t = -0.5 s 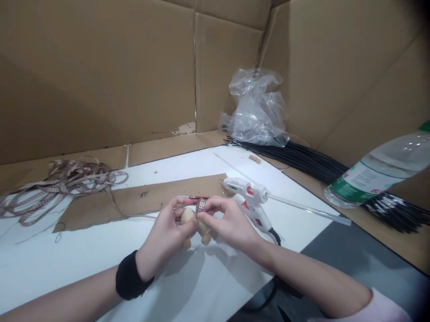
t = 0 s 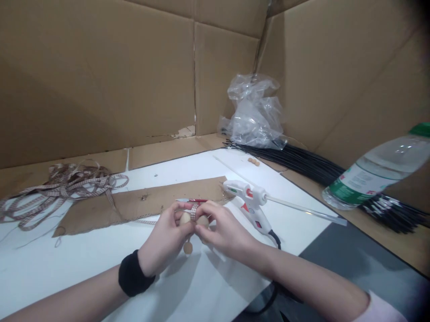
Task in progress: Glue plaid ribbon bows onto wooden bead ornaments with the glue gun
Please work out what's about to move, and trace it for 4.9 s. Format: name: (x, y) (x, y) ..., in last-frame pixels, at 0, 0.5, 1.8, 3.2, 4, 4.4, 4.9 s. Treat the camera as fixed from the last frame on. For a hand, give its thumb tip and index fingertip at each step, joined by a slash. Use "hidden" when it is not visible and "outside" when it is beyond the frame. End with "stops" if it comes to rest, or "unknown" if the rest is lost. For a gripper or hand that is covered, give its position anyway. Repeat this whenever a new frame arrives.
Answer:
bow ornament with wooden beads: (193, 222) (195, 214) (198, 214) (193, 203) (197, 207) stops
plaid ribbon: (194, 211) (196, 204) (197, 202) (186, 197) (188, 199) stops
white hot glue gun: (248, 196) (248, 196) (248, 196) (248, 196) (254, 228) (246, 224) (246, 224)
left hand: (200, 223)/(197, 211) (198, 217)/(195, 204) (198, 211)/(198, 206) (192, 208)/(188, 204) (195, 210)/(190, 207) stops
right hand: (200, 227)/(196, 227) (199, 219)/(200, 207) (202, 222)/(202, 209) (270, 228)/(278, 229) (245, 243)/(236, 240) (236, 238)/(235, 243) (239, 238)/(237, 242)

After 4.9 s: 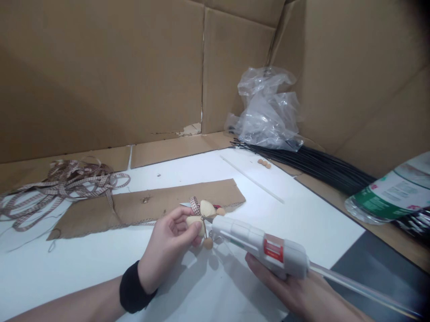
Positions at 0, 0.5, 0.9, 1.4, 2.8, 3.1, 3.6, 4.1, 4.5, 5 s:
bow ornament with wooden beads: (203, 217) (203, 217) (203, 218) (204, 218) (201, 214) (201, 215) (204, 218) (208, 236) (207, 242) (208, 247)
plaid ribbon: (195, 206) (195, 206) (194, 205) (195, 204) (193, 204) (194, 205) (196, 206) (204, 217) (206, 219) (204, 221)
white hot glue gun: (266, 246) (266, 246) (266, 246) (266, 246) (273, 195) (259, 197) stops
left hand: (203, 222)/(196, 217) (203, 223)/(196, 216) (202, 223)/(197, 217) (201, 223)/(196, 218) (200, 218)/(194, 214) (202, 219)/(196, 216) (205, 221)/(200, 220) (210, 232)/(211, 233) (208, 228)/(205, 242) (209, 232)/(207, 246)
right hand: (254, 259)/(251, 262) (251, 260)/(248, 264) (255, 255)/(251, 259) (255, 251)/(250, 263) (263, 205)/(259, 205) (252, 206)/(249, 202) (276, 231)/(274, 216) (223, 237)/(216, 236) (220, 235)/(214, 239) (219, 240)/(214, 243)

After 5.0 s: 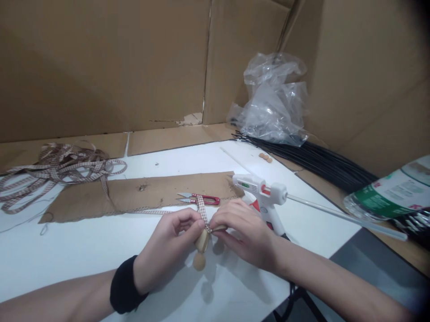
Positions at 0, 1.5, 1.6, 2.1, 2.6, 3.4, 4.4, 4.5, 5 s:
bow ornament with wooden beads: (205, 237) (196, 221) (198, 224) (197, 226) (197, 226) (196, 236) (196, 234) (196, 234) (197, 223)
plaid ribbon: (202, 211) (194, 207) (195, 208) (198, 210) (195, 210) (200, 214) (202, 215) (202, 215) (197, 185)
red thread snips: (198, 199) (198, 199) (198, 199) (207, 196) (238, 219) (226, 241) (225, 236) (224, 236) (238, 193)
left hand: (207, 222)/(204, 236) (197, 223)/(203, 224) (197, 227)/(205, 230) (194, 226)/(204, 225) (194, 228)/(198, 225) (187, 235)/(188, 234) (190, 235)/(177, 244) (189, 234)/(177, 243) (193, 224)/(184, 214)
right hand: (216, 230)/(212, 233) (216, 208)/(214, 203) (214, 207)/(214, 198) (223, 204)/(218, 208) (245, 221)/(248, 238) (232, 247)/(234, 261) (227, 240)/(243, 258) (226, 240)/(242, 258) (239, 203)/(243, 214)

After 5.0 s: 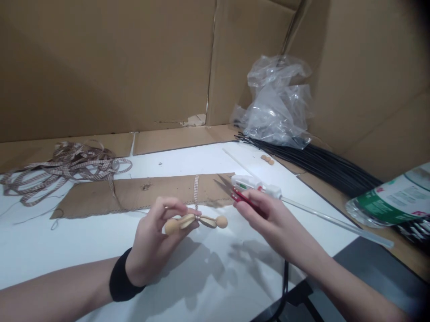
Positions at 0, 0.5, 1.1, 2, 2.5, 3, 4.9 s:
bow ornament with wooden beads: (196, 221) (190, 204) (191, 207) (197, 211) (199, 214) (199, 212) (30, 251)
red thread snips: (235, 194) (213, 215) (199, 202) stops
left hand: (193, 222)/(184, 212) (191, 204)/(182, 216) (192, 209)/(179, 222) (197, 210)/(194, 216) (200, 211)/(197, 225) (203, 214)/(200, 228) (21, 250)/(22, 266)
right hand: (236, 204)/(241, 214) (214, 228)/(216, 208) (198, 210)/(198, 212) (201, 216)/(197, 216) (206, 219)/(202, 223) (206, 212)/(208, 222) (190, 257)/(185, 260)

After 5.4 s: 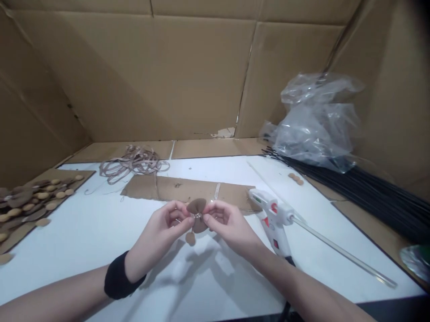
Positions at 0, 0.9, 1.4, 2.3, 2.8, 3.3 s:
bow ornament with wooden beads: (197, 216) (204, 213) (209, 218) (208, 225) (210, 226) (210, 220)
left hand: (195, 217)/(188, 217) (209, 222)/(209, 232) (209, 211)/(207, 217) (203, 217)/(205, 223) (211, 211)/(212, 219) (205, 208)/(208, 209)
right hand: (203, 217)/(203, 216) (209, 215)/(209, 212) (213, 219)/(211, 217) (210, 222)/(211, 225) (212, 219)/(213, 220) (215, 214)/(211, 212)

